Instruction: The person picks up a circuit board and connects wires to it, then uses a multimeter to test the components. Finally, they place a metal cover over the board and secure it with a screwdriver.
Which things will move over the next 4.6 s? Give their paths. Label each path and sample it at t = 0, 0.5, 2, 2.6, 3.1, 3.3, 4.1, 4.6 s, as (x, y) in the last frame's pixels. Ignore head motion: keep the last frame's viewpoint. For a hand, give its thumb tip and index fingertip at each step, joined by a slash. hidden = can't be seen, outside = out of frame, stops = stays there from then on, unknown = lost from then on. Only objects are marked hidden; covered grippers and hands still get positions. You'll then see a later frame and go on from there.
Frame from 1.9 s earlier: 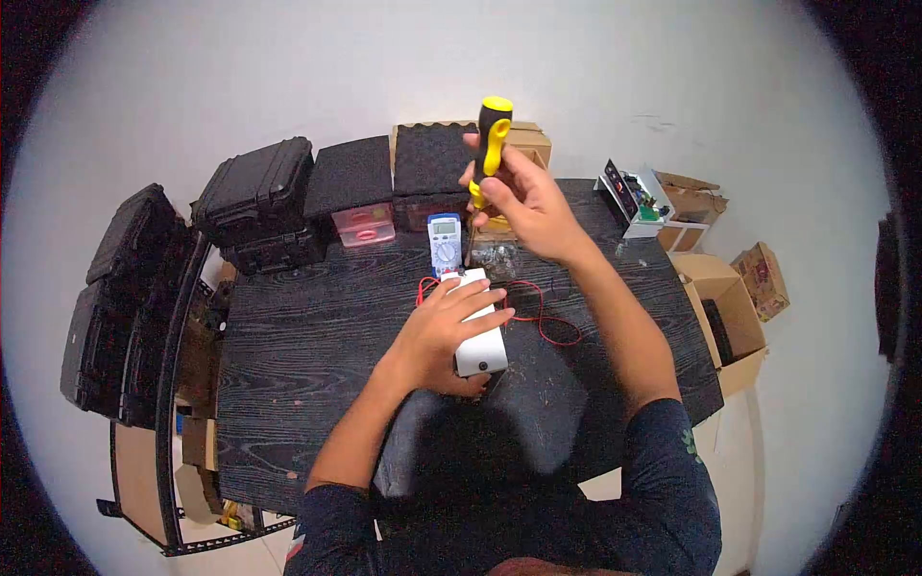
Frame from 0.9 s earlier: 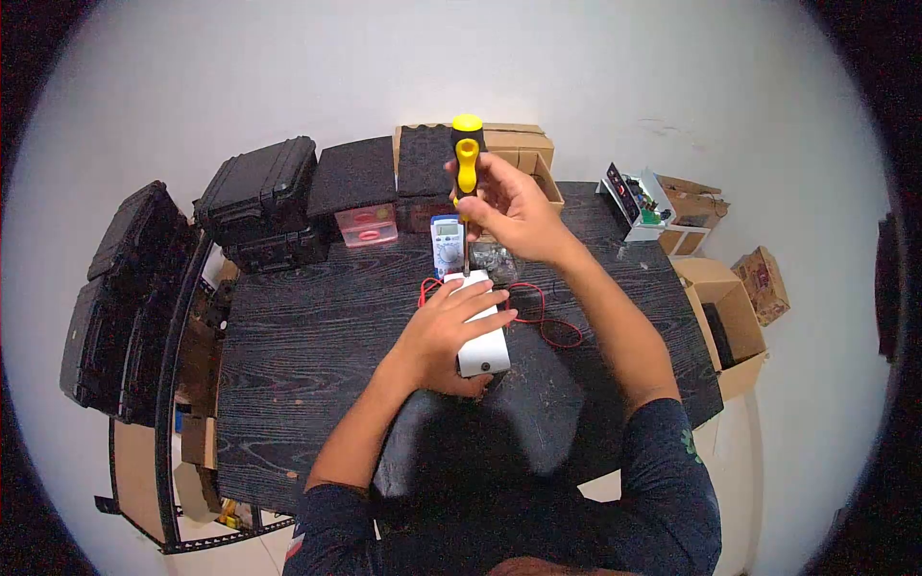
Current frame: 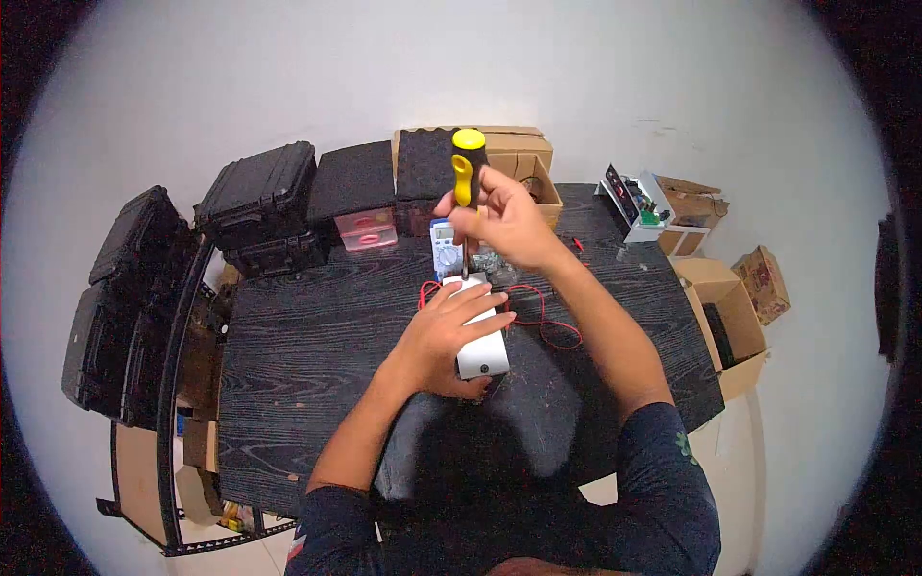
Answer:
yellow and black screwdriver: (467, 187) (455, 186) (451, 192) (454, 191) (498, 172) (525, 246) (533, 288) (534, 305)
right hand: (450, 222)/(445, 190) (450, 227)/(452, 193) (449, 219)/(446, 191) (447, 222)/(450, 198) (486, 191)/(472, 178) (534, 257)/(492, 238) (534, 319)/(500, 289) (525, 343)/(501, 303)

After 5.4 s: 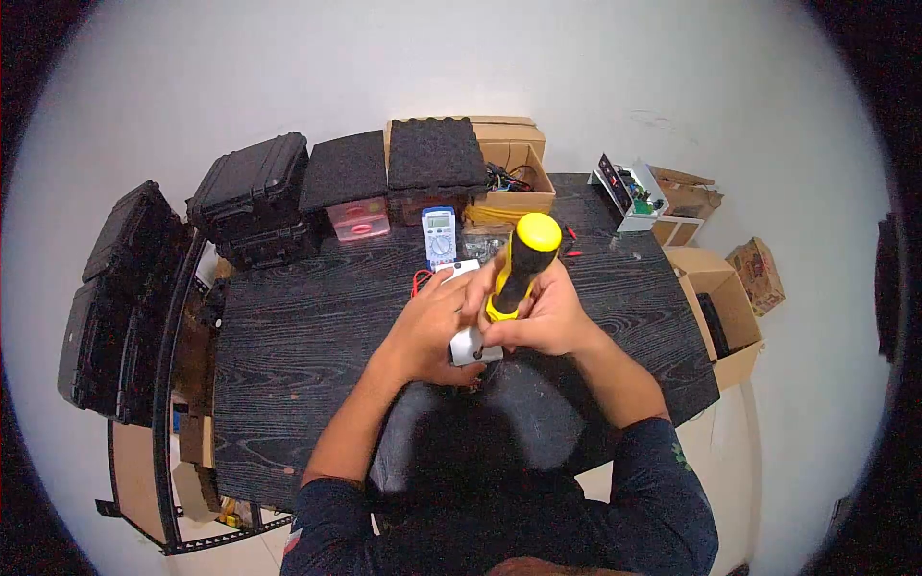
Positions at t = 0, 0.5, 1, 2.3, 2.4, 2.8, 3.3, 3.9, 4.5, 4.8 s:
yellow and black screwdriver: (513, 284) (492, 280) (513, 281) (524, 254) (550, 233) (556, 264) (568, 295) (574, 300) stops
white metal device enclosure: (468, 317) (467, 318) (468, 317) (468, 318) (468, 318) (466, 322) (460, 353) (460, 363) (457, 357) (459, 318)
left hand: (474, 367)/(497, 311) (470, 370)/(496, 314) (473, 371)/(498, 308) (473, 366)/(496, 306) (471, 367)/(499, 304) (467, 386)/(432, 280) (471, 395)/(481, 307) (476, 407)/(484, 313) (431, 354)/(429, 297) (433, 363)/(472, 291)
right hand: (488, 335)/(476, 269) (492, 324)/(469, 281) (486, 324)/(472, 277) (508, 285)/(493, 244) (542, 251)/(522, 229) (557, 281)/(568, 284) (566, 306)/(579, 304) (506, 389)/(489, 317) (469, 397)/(431, 327) (480, 383)/(471, 271)

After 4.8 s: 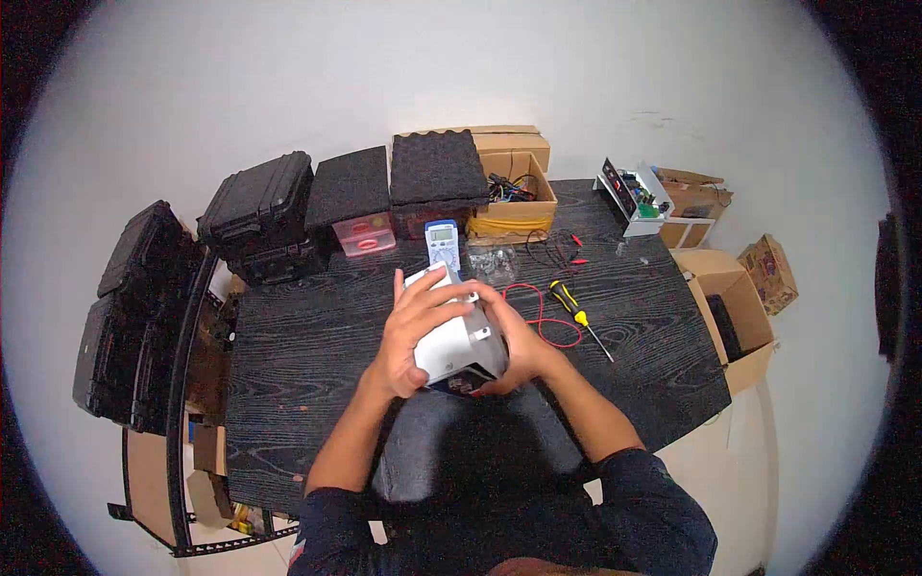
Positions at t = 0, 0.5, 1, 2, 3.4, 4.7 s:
left hand: (421, 376)/(466, 304) (450, 385)/(484, 325) (462, 391)/(486, 334) (474, 398)/(491, 338) (474, 397)/(491, 338) (470, 379)/(492, 343)
right hand: (479, 394)/(468, 284) (475, 396)/(475, 280) (498, 256)/(499, 248) (487, 368)/(481, 357) (474, 380)/(472, 365) (494, 257)/(494, 254)

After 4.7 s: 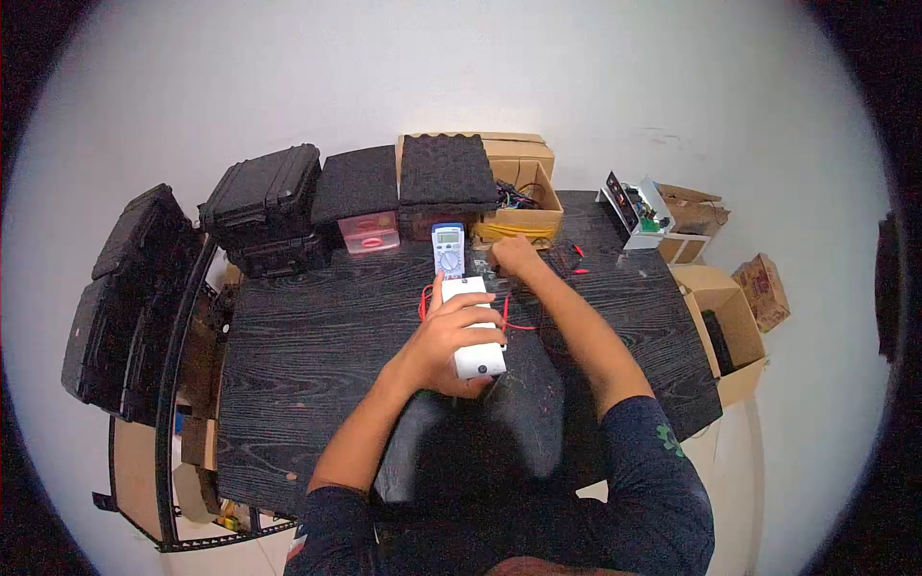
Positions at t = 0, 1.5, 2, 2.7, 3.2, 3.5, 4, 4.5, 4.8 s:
yellow and black screwdriver: hidden hidden hidden (574, 316) (565, 231) (555, 264) (571, 294) (538, 188) (529, 196)
red and black alligator clip leads: (565, 259) (565, 259) (565, 259) (565, 259) (545, 283) (522, 356) (539, 325) stops
right hand: (498, 262)/(498, 259) (473, 281)/(471, 276) (468, 284)/(465, 273) (564, 306)/(578, 298) (574, 220)/(560, 219) (542, 253)/(543, 249) (559, 292)/(568, 300) (543, 186)/(543, 161) (532, 196)/(539, 164)

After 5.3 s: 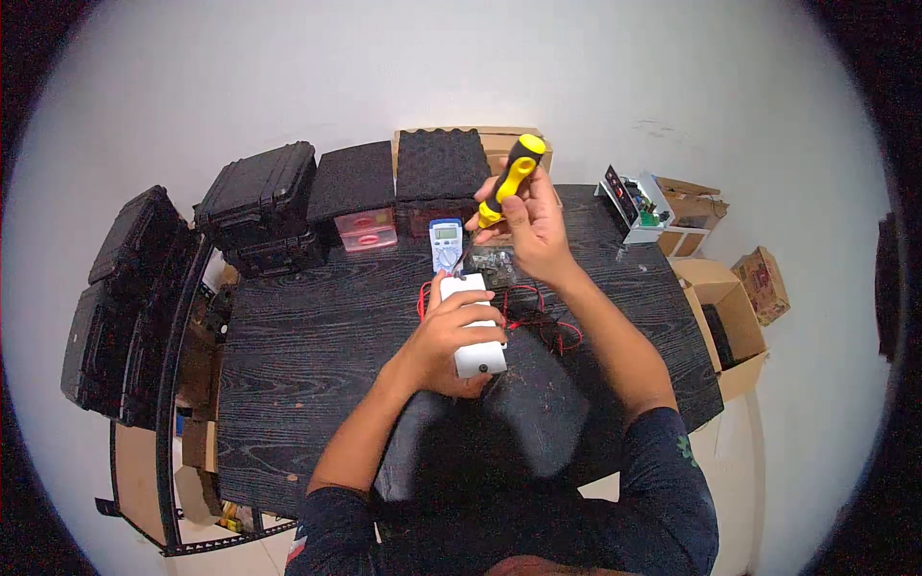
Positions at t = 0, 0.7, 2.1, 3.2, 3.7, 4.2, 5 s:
yellow and black screwdriver: (503, 194) (534, 178) (506, 233) (493, 182) (471, 184) stops
right hand: (509, 196)/(500, 162) (546, 176)/(537, 141) (503, 250)/(506, 196) (483, 191)/(492, 153) (467, 200)/(458, 182) (460, 208)/(465, 183) (459, 210)/(458, 177)

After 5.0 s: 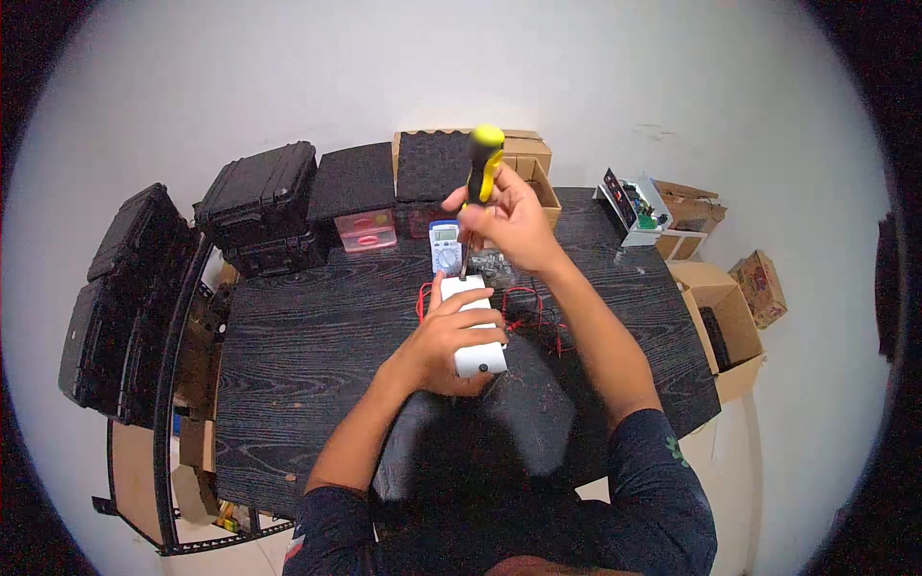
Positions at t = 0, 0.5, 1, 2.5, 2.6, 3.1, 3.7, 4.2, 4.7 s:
yellow and black screwdriver: (478, 189) (466, 187) (478, 191) (474, 186) (472, 185) (550, 247) (540, 284) (536, 297) (533, 295)
right hand: (461, 211)/(460, 177) (457, 219)/(462, 182) (455, 220)/(462, 189) (454, 217)/(466, 187) (460, 213)/(461, 192) (551, 269)/(523, 238) (536, 312)/(512, 278) (518, 331)/(507, 302) (499, 335)/(492, 290)

